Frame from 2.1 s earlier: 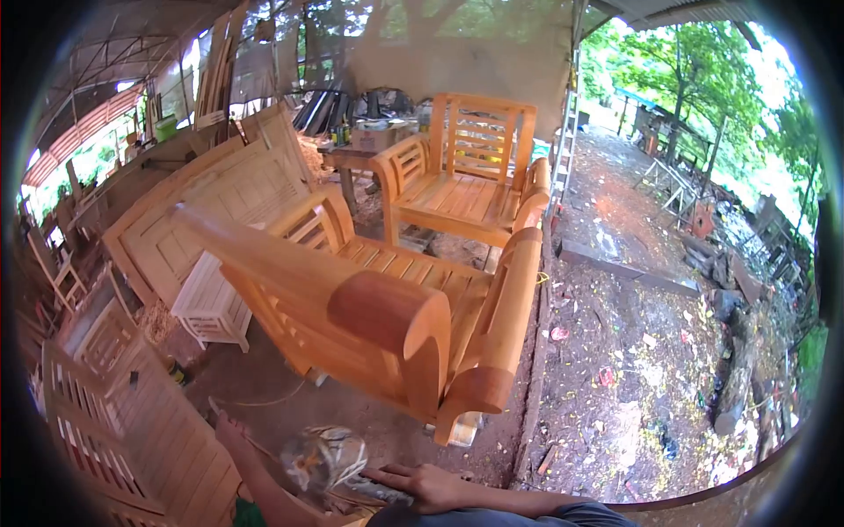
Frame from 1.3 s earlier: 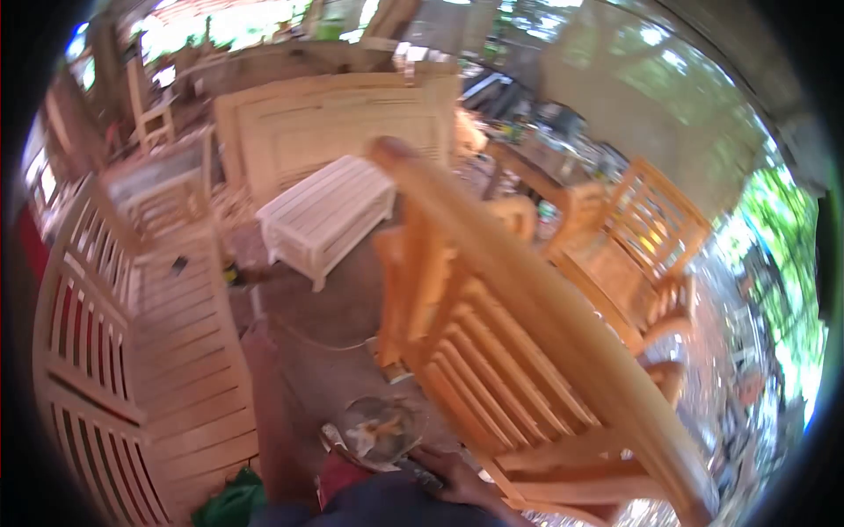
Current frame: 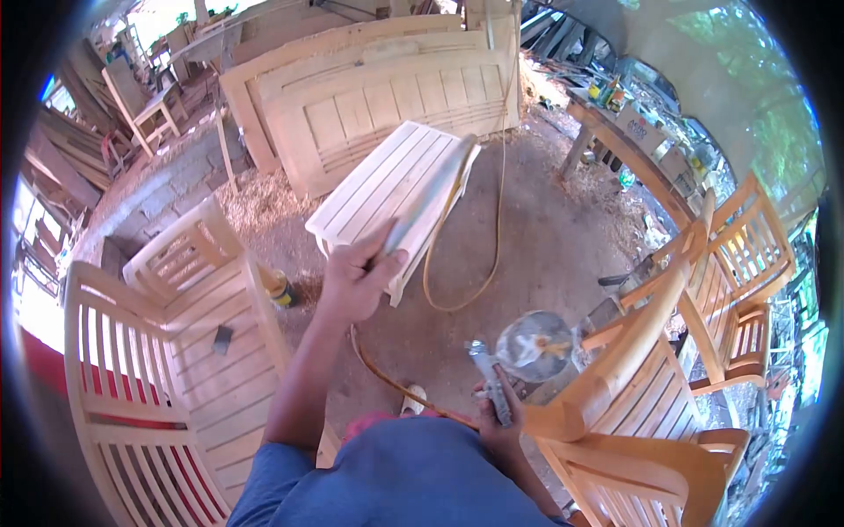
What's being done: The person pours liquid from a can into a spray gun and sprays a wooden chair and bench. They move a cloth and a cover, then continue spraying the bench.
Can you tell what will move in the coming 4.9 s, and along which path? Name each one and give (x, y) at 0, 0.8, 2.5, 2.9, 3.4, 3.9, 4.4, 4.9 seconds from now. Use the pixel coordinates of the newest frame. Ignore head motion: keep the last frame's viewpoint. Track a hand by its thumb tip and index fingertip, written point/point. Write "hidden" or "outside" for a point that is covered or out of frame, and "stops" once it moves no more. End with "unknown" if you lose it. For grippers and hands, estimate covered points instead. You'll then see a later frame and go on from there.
metal spray gun with cup: (514, 362) hidden hidden hidden hidden (492, 285) (492, 306) (518, 283)
orange air hose: (442, 217) hidden hidden hidden hidden (478, 142) (489, 152) (497, 191)

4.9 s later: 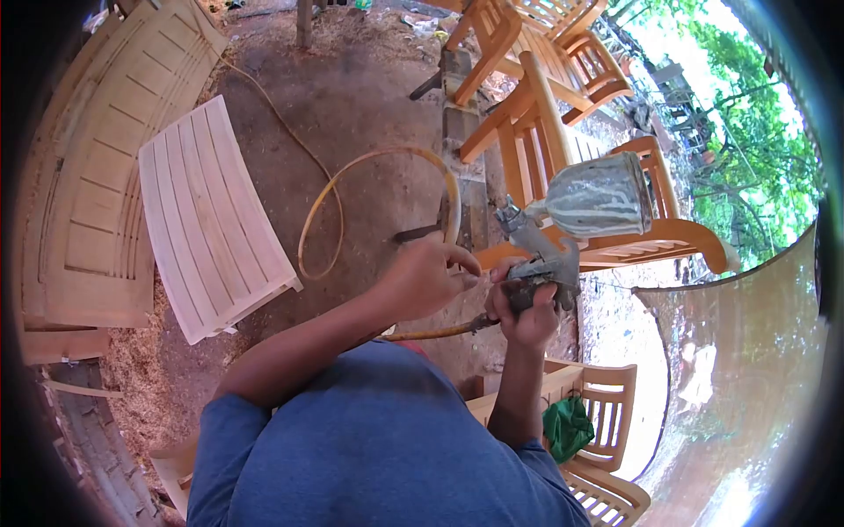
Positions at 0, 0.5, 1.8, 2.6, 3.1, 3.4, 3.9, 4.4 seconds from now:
metal spray gun with cup: (554, 244) (555, 220) (543, 215) (543, 222) (545, 236) (571, 276) (665, 416) (721, 415)
orange air hose: (402, 150) (403, 174) (382, 169) (402, 166) (431, 176) (470, 172) (415, 316) (499, 352)
left hand: (474, 285)/(473, 272) (475, 318)/(480, 303) (477, 299)/(479, 298) (475, 307)/(483, 300) (483, 315)/(485, 302) (469, 264)/(473, 260) (427, 207)/(417, 193) (426, 241)/(420, 232)
right hand: (563, 290)/(503, 278) (567, 261)/(514, 240) (550, 257)/(506, 248) (552, 265)/(502, 251) (542, 275)/(509, 273) (568, 318)/(540, 307) (655, 427)/(647, 411) (718, 416)/(714, 412)

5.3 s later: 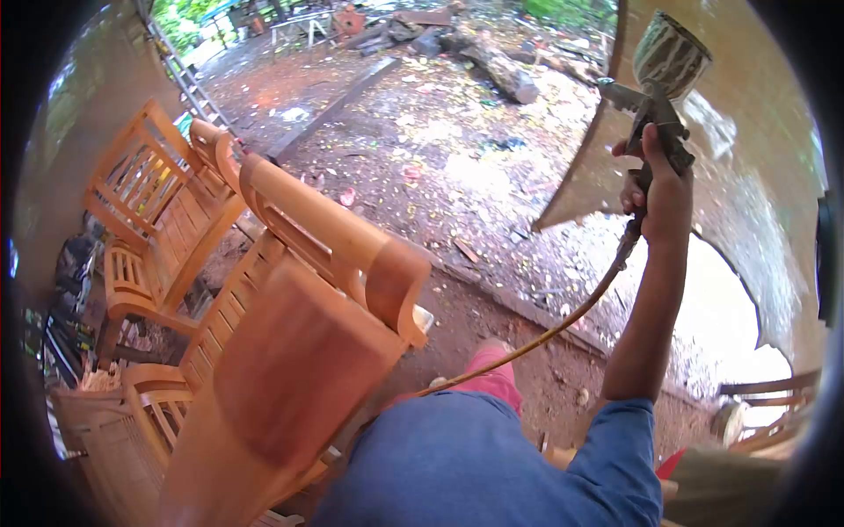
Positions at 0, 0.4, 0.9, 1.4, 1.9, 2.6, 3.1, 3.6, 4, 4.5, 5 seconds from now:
metal spray gun with cup: (657, 108) (548, 34) outside outside outside (257, 55) (184, 104) (154, 134) (139, 128) (142, 155) (162, 134)
orange air hose: (514, 353) (514, 278) (482, 193) (426, 147) (354, 118) (261, 118) (241, 145) (243, 141) (231, 152) (225, 141) (201, 115)
left hand: (360, 459)/(358, 468) (434, 414)/(434, 428) (494, 344)/(495, 357) (418, 245)/(422, 250) (334, 172)/(340, 183) (275, 127)/(281, 130) (254, 129)/(264, 129) (264, 118)/(269, 119) (255, 117)/(259, 118) (240, 119)/(247, 120) (187, 125)/(189, 128)
right hand: (651, 126)/(637, 139) (556, 47)/(547, 56) outside outside outside/(355, 1) (260, 57)/(259, 62) (187, 102)/(189, 107) (157, 131)/(160, 134) (142, 127)/(144, 130) (144, 154)/(148, 155) (165, 130)/(168, 133)

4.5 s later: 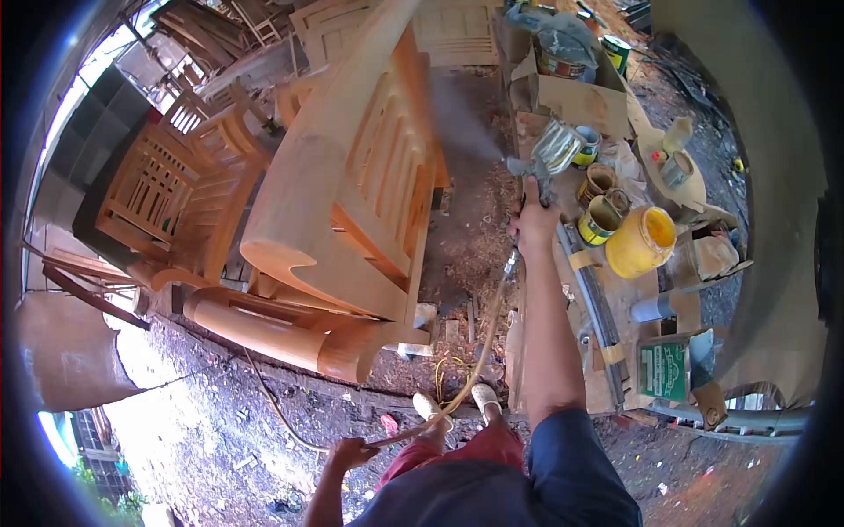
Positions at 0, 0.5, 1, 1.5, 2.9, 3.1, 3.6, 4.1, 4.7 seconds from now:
metal spray gun with cup: (543, 169) (547, 279) (572, 268) (585, 251) (541, 171) (523, 189) (541, 203) (541, 145) (576, 121)
orange air hose: (448, 408) (428, 426) (472, 425) (501, 401) (496, 414) (517, 410) (521, 409) (530, 383) (519, 367)
left hand: (380, 451)/(365, 451) (503, 379)/(511, 380) (533, 357)/(543, 365) (502, 415)/(503, 402) (421, 455)/(412, 458) (429, 438)/(420, 441) (423, 442)/(415, 443) (440, 432)/(432, 430) (440, 425)/(430, 428)
right hand: (530, 179)/(527, 196) (534, 298)/(525, 304) (566, 296)/(550, 306) (581, 277)/(566, 284) (531, 194)/(533, 214) (524, 215)/(530, 230) (548, 229)/(553, 247) (550, 169)/(556, 189) (576, 152)/(575, 173)

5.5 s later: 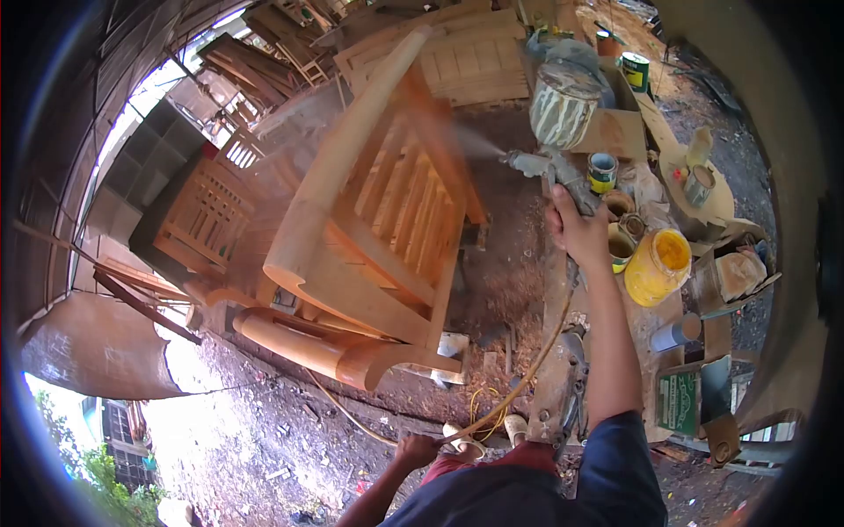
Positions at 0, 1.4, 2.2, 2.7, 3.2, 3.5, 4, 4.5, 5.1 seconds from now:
metal spray gun with cup: (557, 158) (627, 467) outside outside (129, 106) (40, 295) hidden (565, 428) (542, 386)
orange air hose: (508, 402) (527, 436) (527, 325) (483, 278) (505, 455) outside (470, 526) (467, 465) (370, 475)
left hand: (441, 445)/(430, 450) (422, 453)/(416, 453) (421, 417)/(421, 415) (404, 401)/(406, 401) (376, 448)/(381, 444) (364, 470)/(367, 464) (365, 475)/(370, 472) (386, 486)/(384, 474) (503, 450)/(514, 443)
right hand: (557, 185)/(559, 206) outside/(578, 496) outside outside (120, 119)/(141, 101) unknown

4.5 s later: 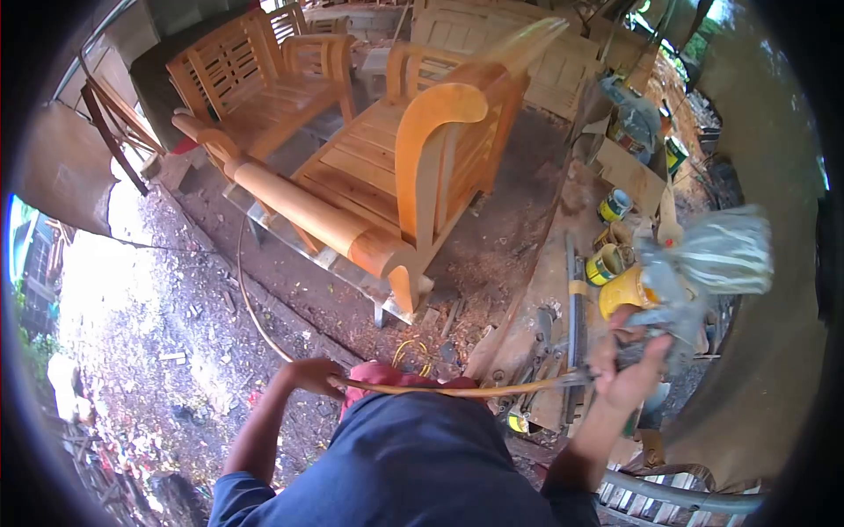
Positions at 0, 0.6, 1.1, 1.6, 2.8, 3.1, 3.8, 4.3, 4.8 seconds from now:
metal spray gun with cup: (673, 300) (627, 291) (600, 263) (543, 271) (539, 231) (516, 293) (538, 255) (510, 276) (478, 281)
orange air hose: (448, 391) (393, 364) (424, 400) (409, 420) (457, 381) (436, 413) (422, 395) (430, 416) (423, 402)
left hand: (353, 395)/(350, 380) (546, 360)/(551, 359) (354, 393)/(345, 380) (327, 393)/(319, 397) (385, 365)/(375, 368) (377, 381)/(373, 382) (371, 373)/(356, 378) (368, 383)/(355, 388) (358, 381)/(347, 388)
right hand: (675, 346)/(625, 319) (627, 325)/(582, 313) (597, 289)/(572, 306) (537, 282)/(530, 298) (534, 245)/(534, 255) (518, 310)/(517, 320) (531, 267)/(527, 280) (508, 288)/(509, 298) (473, 289)/(474, 300)

